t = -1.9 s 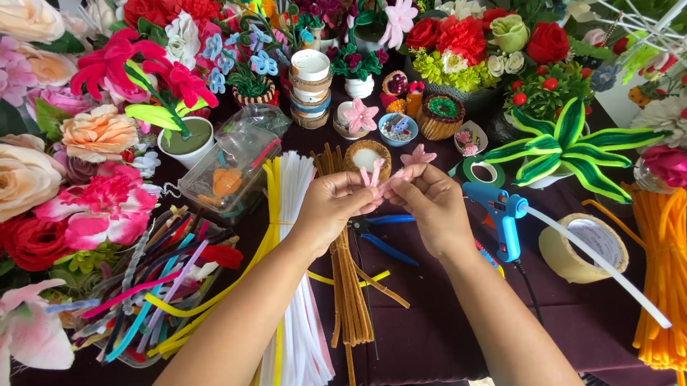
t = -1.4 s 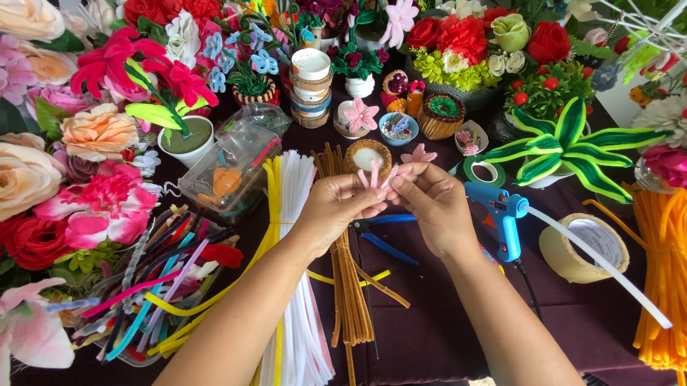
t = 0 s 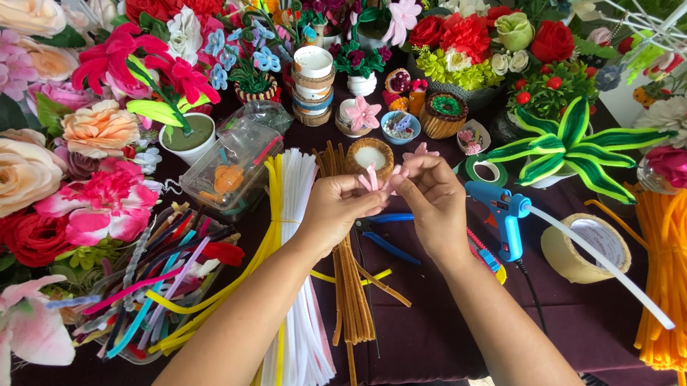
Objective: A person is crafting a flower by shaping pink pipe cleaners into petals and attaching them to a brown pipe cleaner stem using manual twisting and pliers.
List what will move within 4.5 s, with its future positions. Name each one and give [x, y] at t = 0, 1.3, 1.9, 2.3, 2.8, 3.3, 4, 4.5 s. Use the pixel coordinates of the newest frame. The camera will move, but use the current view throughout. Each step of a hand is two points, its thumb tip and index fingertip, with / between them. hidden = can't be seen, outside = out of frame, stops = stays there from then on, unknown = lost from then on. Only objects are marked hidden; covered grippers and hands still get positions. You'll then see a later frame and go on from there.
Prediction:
pink pipe cleaner petal: [379, 183] [390, 189] [390, 191] [384, 190] [387, 185] [387, 182] [383, 187] [389, 196]
left hand: [392, 196]/[389, 188] [389, 191]/[394, 191] [388, 191]/[390, 192] [389, 194]/[387, 193] [381, 184]/[387, 181] [385, 194]/[383, 172] [387, 188]/[388, 173] [388, 205]/[391, 195]
right hand: [395, 176]/[402, 165] [397, 174]/[393, 177] [387, 183]/[388, 183] [382, 187]/[387, 184] [385, 179]/[390, 175] [397, 177]/[400, 176] [386, 187]/[387, 173] [383, 196]/[382, 177]

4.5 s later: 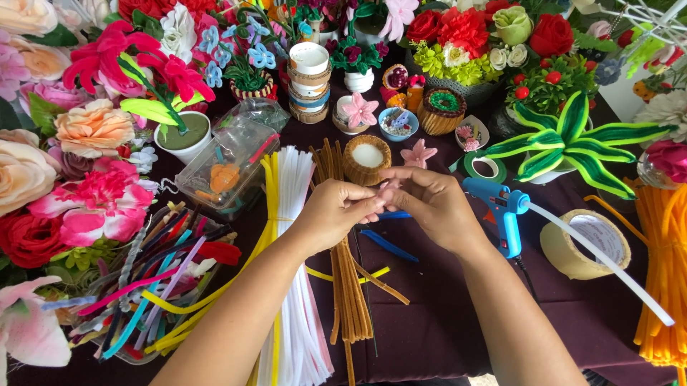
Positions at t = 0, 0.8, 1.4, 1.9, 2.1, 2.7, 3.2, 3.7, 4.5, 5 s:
left hand: [386, 202]/[389, 192] [381, 208]/[385, 203] [381, 201]/[385, 197] [382, 199]/[386, 199] [382, 196]/[385, 195] [385, 190]/[390, 192] [381, 186]/[388, 188] [383, 190]/[388, 192] [385, 194]/[390, 199] [379, 200]/[385, 208]
right hand: [380, 194]/[380, 174] [384, 208]/[373, 201] [393, 187]/[383, 180] [387, 188]/[387, 187] [391, 185]/[391, 183] [386, 186]/[388, 177] [390, 185]/[391, 179] [390, 185]/[393, 186] [392, 186]/[394, 189] [384, 191]/[382, 192]

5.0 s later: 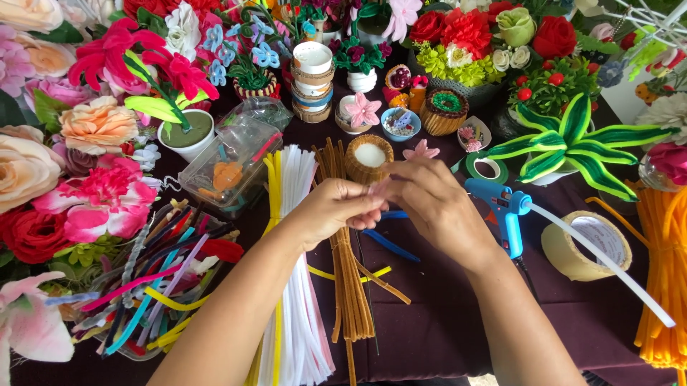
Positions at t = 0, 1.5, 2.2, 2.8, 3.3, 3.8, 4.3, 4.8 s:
pink pipe cleaner petal: [379, 191] [379, 231] [385, 233] [387, 178] [390, 181] [390, 179] [384, 175] [380, 181]
left hand: [381, 200]/[387, 208] [371, 235]/[377, 238] [370, 230]/[373, 248] [382, 184]/[391, 186] [382, 186]/[391, 188] [383, 184]/[393, 186] [377, 179]/[386, 182] [374, 183]/[382, 194]
right hand: [387, 191]/[384, 192] [382, 227]/[379, 223] [379, 229]/[377, 233] [392, 181]/[383, 178] [389, 183]/[385, 183] [393, 180]/[389, 187] [389, 176]/[389, 186] [396, 180]/[392, 171]

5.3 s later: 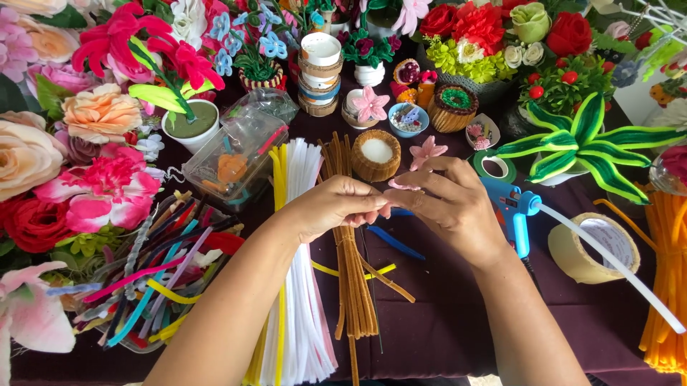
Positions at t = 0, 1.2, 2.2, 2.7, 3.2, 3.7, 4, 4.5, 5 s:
pink pipe cleaner petal: [386, 200] [387, 191] [382, 181] [384, 172] [393, 183] [404, 185] [407, 185] [397, 180] [398, 186]
left hand: [383, 202]/[388, 216] [377, 193]/[379, 209] [378, 168]/[385, 165] [385, 172]/[388, 172] [392, 188]/[396, 184] [402, 194]/[404, 190] [398, 189]/[398, 186] [393, 188]/[399, 189] [397, 195]/[401, 197]
right hand: [395, 194]/[387, 194] [395, 193]/[393, 192] [389, 187]/[382, 187] [385, 170]/[382, 166] [396, 168]/[394, 175] [407, 172]/[405, 186] [414, 172]/[409, 185] [402, 178]/[397, 165] [407, 181]/[402, 177]

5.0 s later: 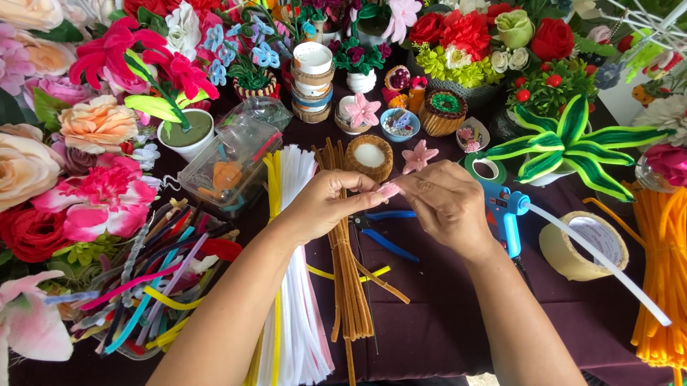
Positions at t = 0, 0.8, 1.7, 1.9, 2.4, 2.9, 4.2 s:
pink pipe cleaner petal: [390, 190] [403, 184] [389, 180] [387, 183] [387, 184] [384, 185] [392, 180]
left hand: [390, 198]/[393, 200] [390, 192]/[391, 189] [374, 180]/[377, 180] [381, 182]/[382, 184] [381, 187]/[381, 189] [387, 188]/[387, 196] [384, 190]/[381, 184]
right hand: [399, 185]/[394, 182] [410, 173]/[410, 189] [390, 178]/[391, 188] [391, 180]/[385, 185] [392, 183]/[392, 187] [390, 183]/[385, 188] [397, 174]/[392, 184]

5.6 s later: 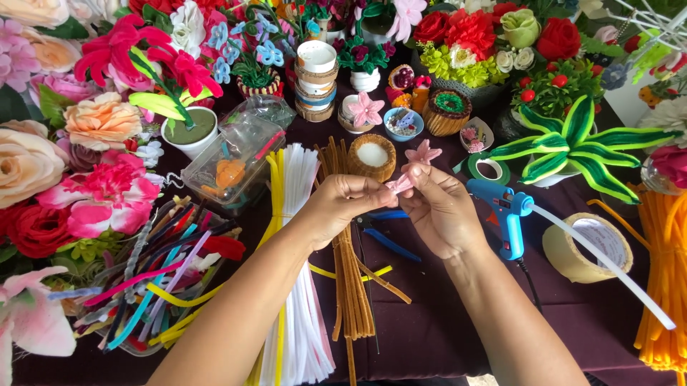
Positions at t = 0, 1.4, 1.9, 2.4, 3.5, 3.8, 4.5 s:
pink pipe cleaner petal: [403, 183] [403, 188] [385, 167] [390, 173] [384, 181] stops
left hand: [395, 198]/[398, 198] [390, 196]/[391, 191] [383, 182]/[383, 177] [382, 180]/[380, 179] [381, 184]/[379, 188] [378, 185]/[378, 194] [389, 183]/[395, 186]
right hand: [411, 169]/[402, 172] [408, 171]/[401, 187] [407, 163]/[398, 168] [390, 181]/[389, 178] [380, 189]/[380, 190] [380, 192]/[377, 193] [389, 186]/[385, 185]

